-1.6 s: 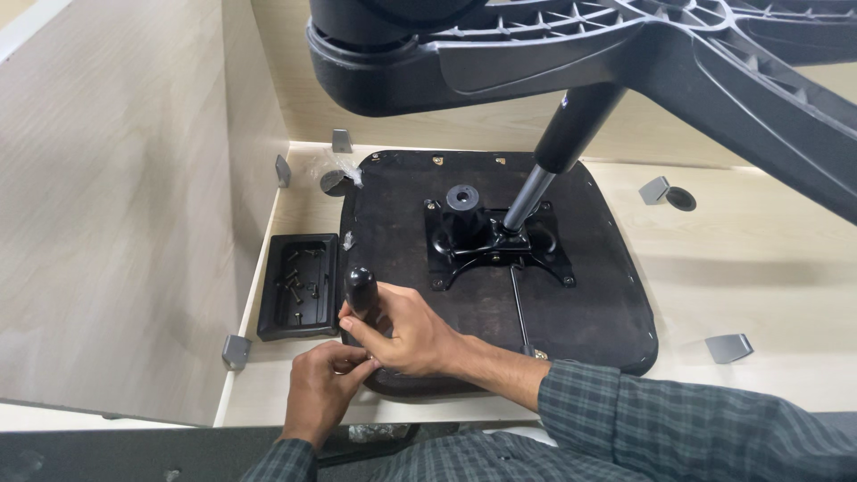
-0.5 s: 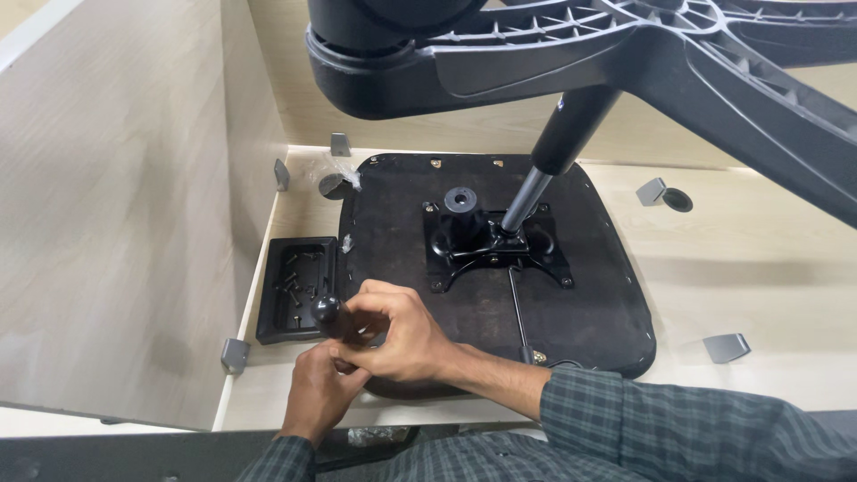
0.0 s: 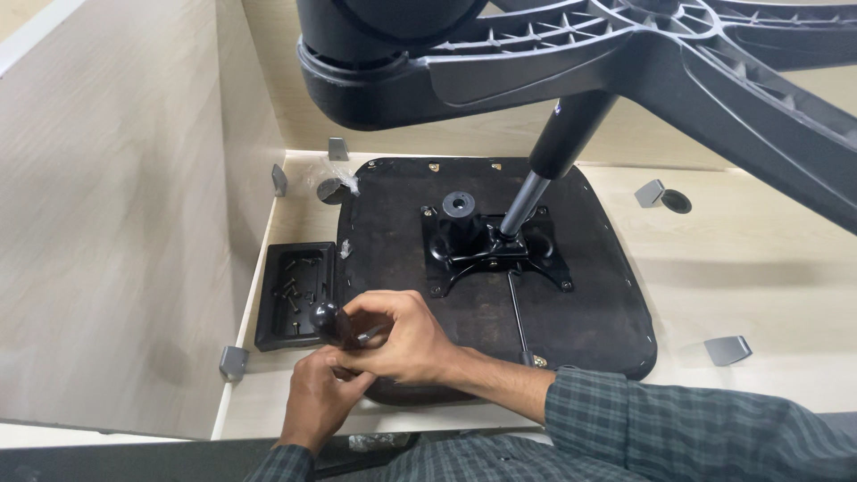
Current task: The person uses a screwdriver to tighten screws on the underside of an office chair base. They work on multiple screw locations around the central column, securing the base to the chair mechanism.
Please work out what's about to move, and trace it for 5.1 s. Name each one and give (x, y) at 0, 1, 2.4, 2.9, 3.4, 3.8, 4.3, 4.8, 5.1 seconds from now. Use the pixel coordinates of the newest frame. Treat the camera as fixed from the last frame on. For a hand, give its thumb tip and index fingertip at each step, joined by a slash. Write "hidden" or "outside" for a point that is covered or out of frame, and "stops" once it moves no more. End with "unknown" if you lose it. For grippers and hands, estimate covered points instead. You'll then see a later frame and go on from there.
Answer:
black-handled screwdriver: (337, 328) (386, 327) (379, 325) (370, 320) (366, 317) (375, 324) (363, 316) (350, 312) (346, 313)
right hand: (337, 360)/(337, 330) (384, 354)/(401, 349) (369, 363)/(377, 353) (361, 349)/(376, 342) (329, 337)/(368, 353) (337, 340)/(363, 353) (329, 347)/(366, 344) (340, 345)/(337, 326) (337, 344)/(353, 322)

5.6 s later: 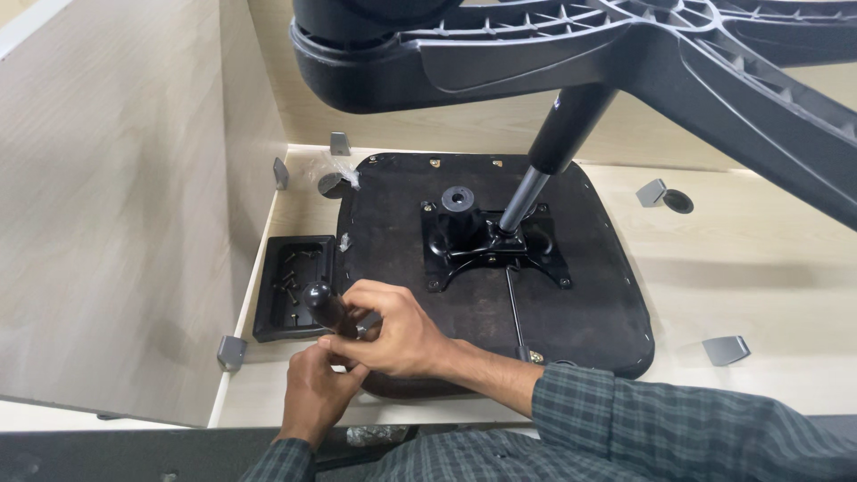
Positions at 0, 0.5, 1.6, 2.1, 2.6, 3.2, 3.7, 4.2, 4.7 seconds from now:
black-handled screwdriver: (336, 316) (341, 317) (373, 279) (370, 311) (372, 309) (387, 314) (374, 328) (389, 298) (375, 322)
right hand: (327, 346)/(335, 322) (332, 351)/(324, 330) (352, 295)/(358, 292) (329, 319)/(363, 346) (330, 317)/(358, 342) (369, 338)/(379, 349) (366, 361)/(385, 358) (353, 313)/(379, 331) (354, 353)/(371, 357)

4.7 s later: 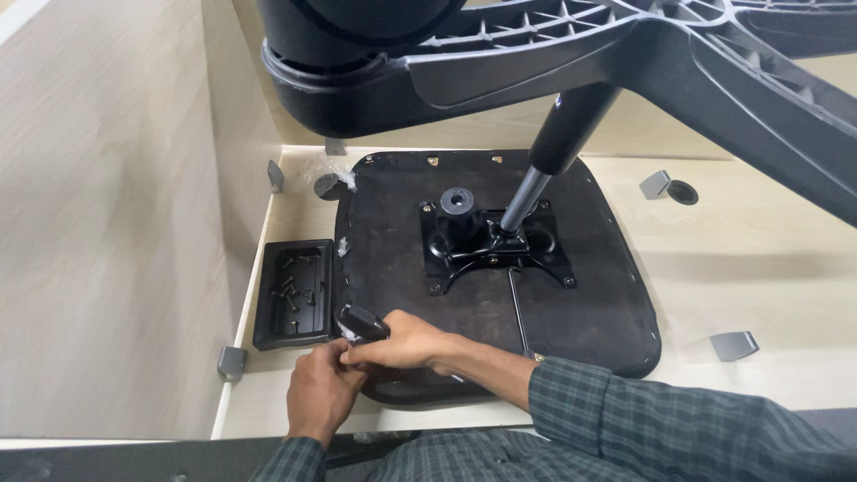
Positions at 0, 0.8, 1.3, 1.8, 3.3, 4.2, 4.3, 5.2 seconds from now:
black-handled screwdriver: (372, 328) (375, 338) (389, 322) (385, 311) (385, 324) (370, 305) (372, 306) (364, 299)
left hand: (365, 366)/(357, 361) (362, 369)/(364, 357) (372, 370)/(368, 365) (372, 362)/(358, 374) (363, 352)/(365, 379) (375, 365)/(365, 354) stops
right hand: (352, 360)/(370, 364) (373, 373)/(386, 368) (375, 358)/(381, 362) (365, 340)/(380, 348) (379, 374)/(389, 353) (335, 314)/(360, 334) (338, 318)/(364, 337) (340, 316)/(349, 317)

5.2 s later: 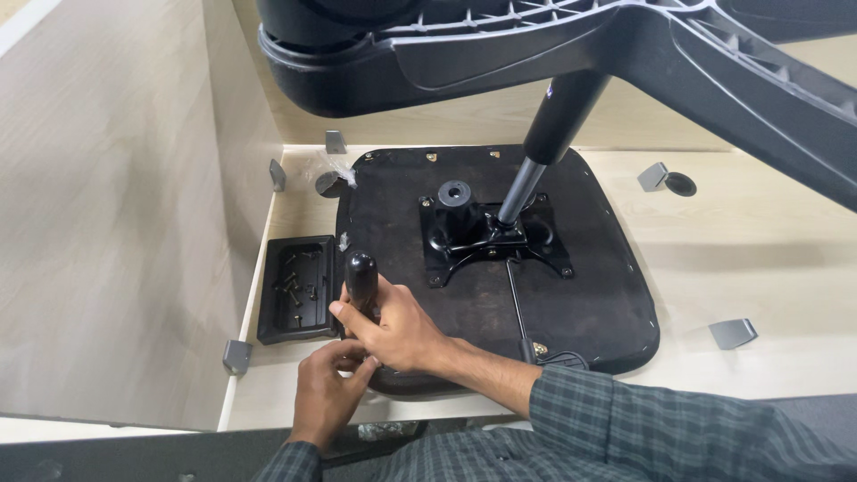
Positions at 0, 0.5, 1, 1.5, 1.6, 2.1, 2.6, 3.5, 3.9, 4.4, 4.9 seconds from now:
black-handled screwdriver: (362, 292) (359, 292) (361, 304) (359, 302) (358, 306) (371, 276) (373, 310) (383, 322) (391, 311) (388, 314) (381, 322)
left hand: (375, 360)/(367, 351) (374, 361)/(366, 353) (371, 360)/(365, 349) (367, 366)/(364, 354) (366, 366)/(363, 355) (374, 356)/(368, 351) (374, 360)/(367, 356) (360, 364)/(366, 356) (368, 363)/(367, 348) (369, 356)/(353, 367) (363, 350)/(356, 373)
right hand: (338, 309)/(347, 311) (348, 322)/(349, 314) (347, 332)/(349, 334) (343, 338)/(346, 329) (347, 339)/(350, 326) (370, 299)/(363, 294) (367, 332)/(382, 336) (376, 364)/(390, 351) (376, 347)/(397, 331) (378, 356)/(397, 340) (376, 365)/(385, 352)

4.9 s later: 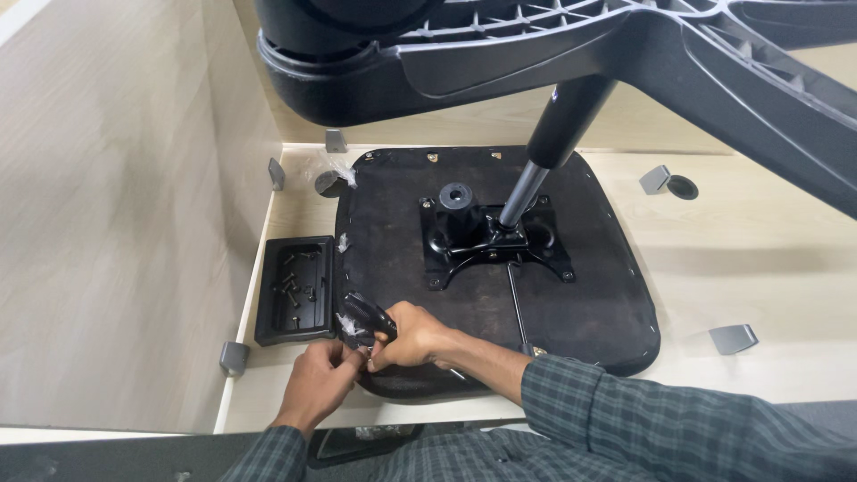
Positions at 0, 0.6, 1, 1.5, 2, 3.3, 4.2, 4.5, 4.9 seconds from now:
black-handled screwdriver: (380, 324) (387, 319) (389, 317) (389, 315) (404, 285) (439, 232) (485, 257) (537, 250) (609, 281)
left hand: (362, 352)/(355, 375) (366, 366)/(368, 359) (378, 369)/(371, 361) (366, 338)/(367, 341) (371, 323)/(371, 327) (340, 279)/(345, 273) (414, 294)/(420, 283) (473, 310)/(470, 299) (552, 356)/(551, 346)
right hand: (375, 367)/(384, 354) (380, 360)/(394, 340) (384, 353)/(394, 344) (387, 349)/(389, 344) (378, 312)/(392, 307) (407, 226)/(405, 243) (461, 265)/(456, 264) (517, 247)/(512, 250) (582, 284)/(577, 284)

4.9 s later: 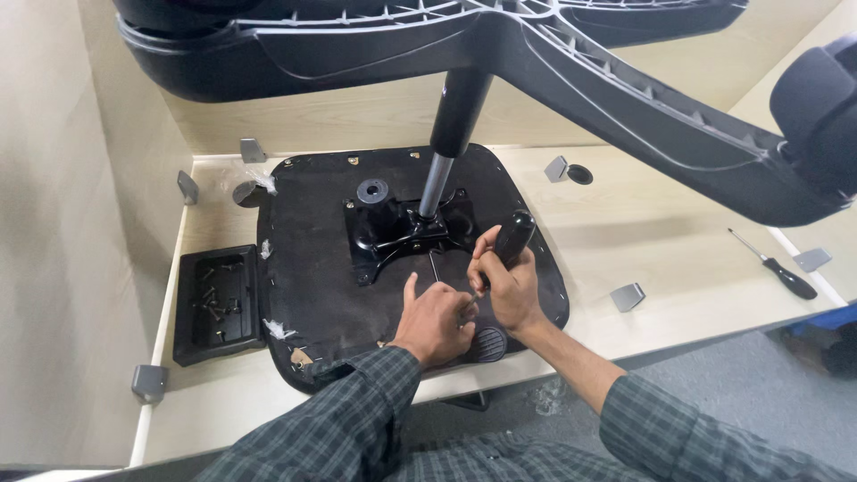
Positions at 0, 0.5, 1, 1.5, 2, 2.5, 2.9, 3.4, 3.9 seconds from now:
black-handled screwdriver: (506, 250) (501, 267) (494, 276) (489, 274) (496, 276) (496, 276) (474, 294) (486, 292) (478, 287)
left hand: (471, 329)/(469, 320) (466, 313)/(455, 261) (449, 322)/(456, 315) (459, 319)/(449, 314) (454, 325)/(460, 319) (448, 313)/(457, 310) (464, 320)/(454, 306) (459, 313)/(451, 307) (463, 323)/(449, 307)
right hand: (484, 256)/(479, 257) (478, 278)/(480, 281) (474, 284)/(475, 288) (469, 294)/(467, 263) (484, 269)/(487, 262) (485, 269)/(486, 260) (453, 310)/(464, 288) (467, 304)/(468, 272) (477, 255)/(470, 293)

